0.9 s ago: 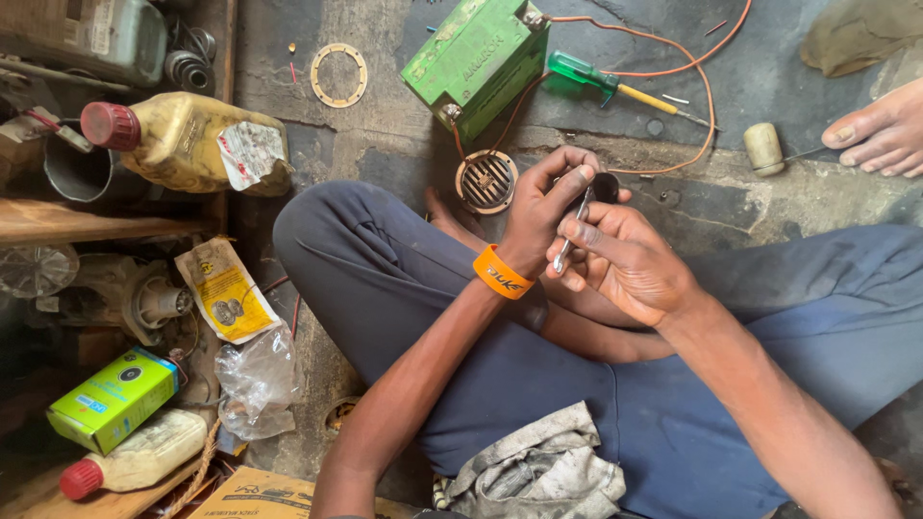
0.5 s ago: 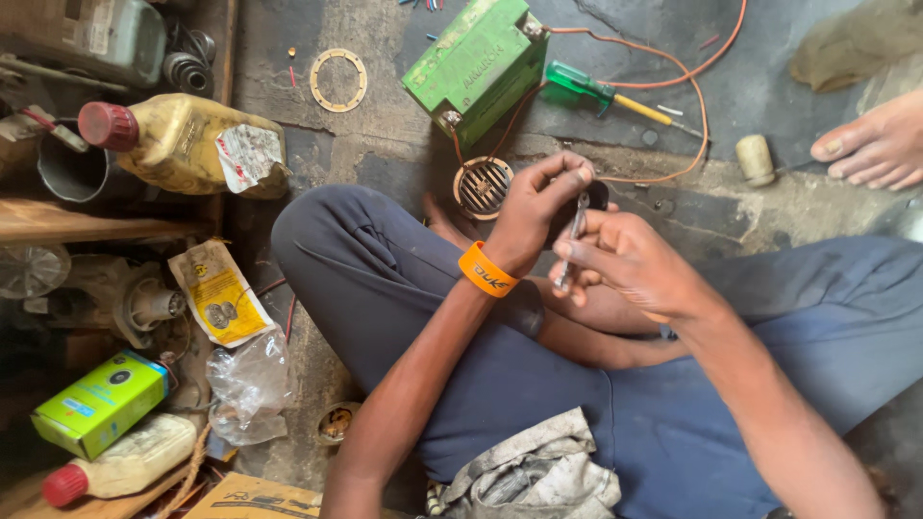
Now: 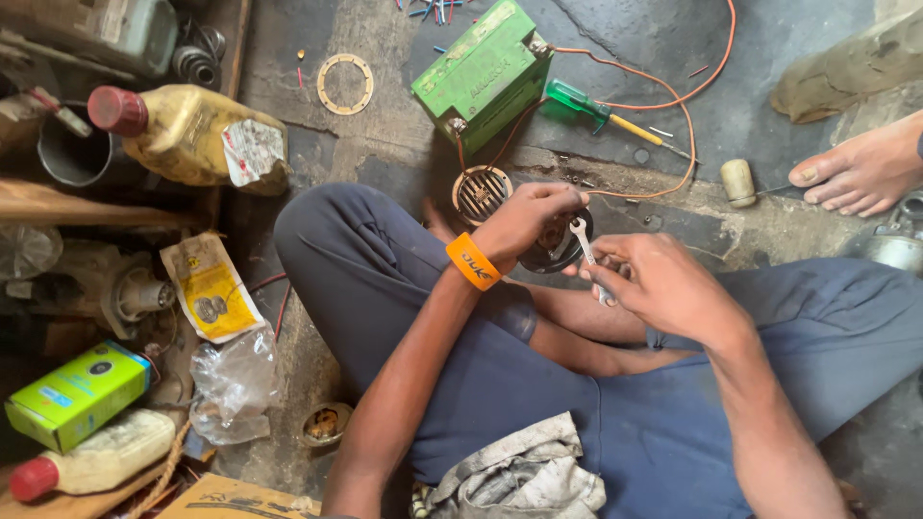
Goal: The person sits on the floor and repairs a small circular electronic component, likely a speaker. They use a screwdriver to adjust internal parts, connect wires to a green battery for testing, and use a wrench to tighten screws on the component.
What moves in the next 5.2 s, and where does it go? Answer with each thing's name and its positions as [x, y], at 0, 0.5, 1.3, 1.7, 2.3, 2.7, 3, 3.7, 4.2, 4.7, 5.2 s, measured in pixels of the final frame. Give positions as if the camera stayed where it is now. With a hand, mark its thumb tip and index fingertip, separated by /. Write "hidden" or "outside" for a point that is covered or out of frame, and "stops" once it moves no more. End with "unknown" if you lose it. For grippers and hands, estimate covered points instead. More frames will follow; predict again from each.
round black horn housing: [557, 239] [567, 202] [589, 206] [586, 218] [565, 237] [566, 224] [567, 222] [577, 216] [587, 219] [572, 222] [569, 235]
small silver wrench: [590, 259] [576, 241] [573, 238] [568, 245] [601, 259] [610, 242] [566, 246] [551, 245] [556, 250] [568, 253] [601, 248]
left hand: [578, 195]/[580, 214] [560, 168]/[573, 175] [578, 184]/[584, 187] [571, 182]/[580, 192] [575, 184]/[593, 208] [561, 177]/[581, 189] [555, 177]/[581, 187] [554, 189]/[577, 189] [563, 193]/[590, 197] [559, 189]/[575, 192] [573, 197]/[579, 203]
right hand: [592, 270]/[590, 270] [583, 247]/[568, 256] [587, 234]/[568, 239] [567, 247]/[559, 259] [598, 270]/[586, 273] [613, 247]/[599, 255] [571, 249]/[560, 259] [556, 250]/[543, 254] [566, 246]/[551, 256] [565, 260]/[548, 260] [600, 260]/[578, 249]

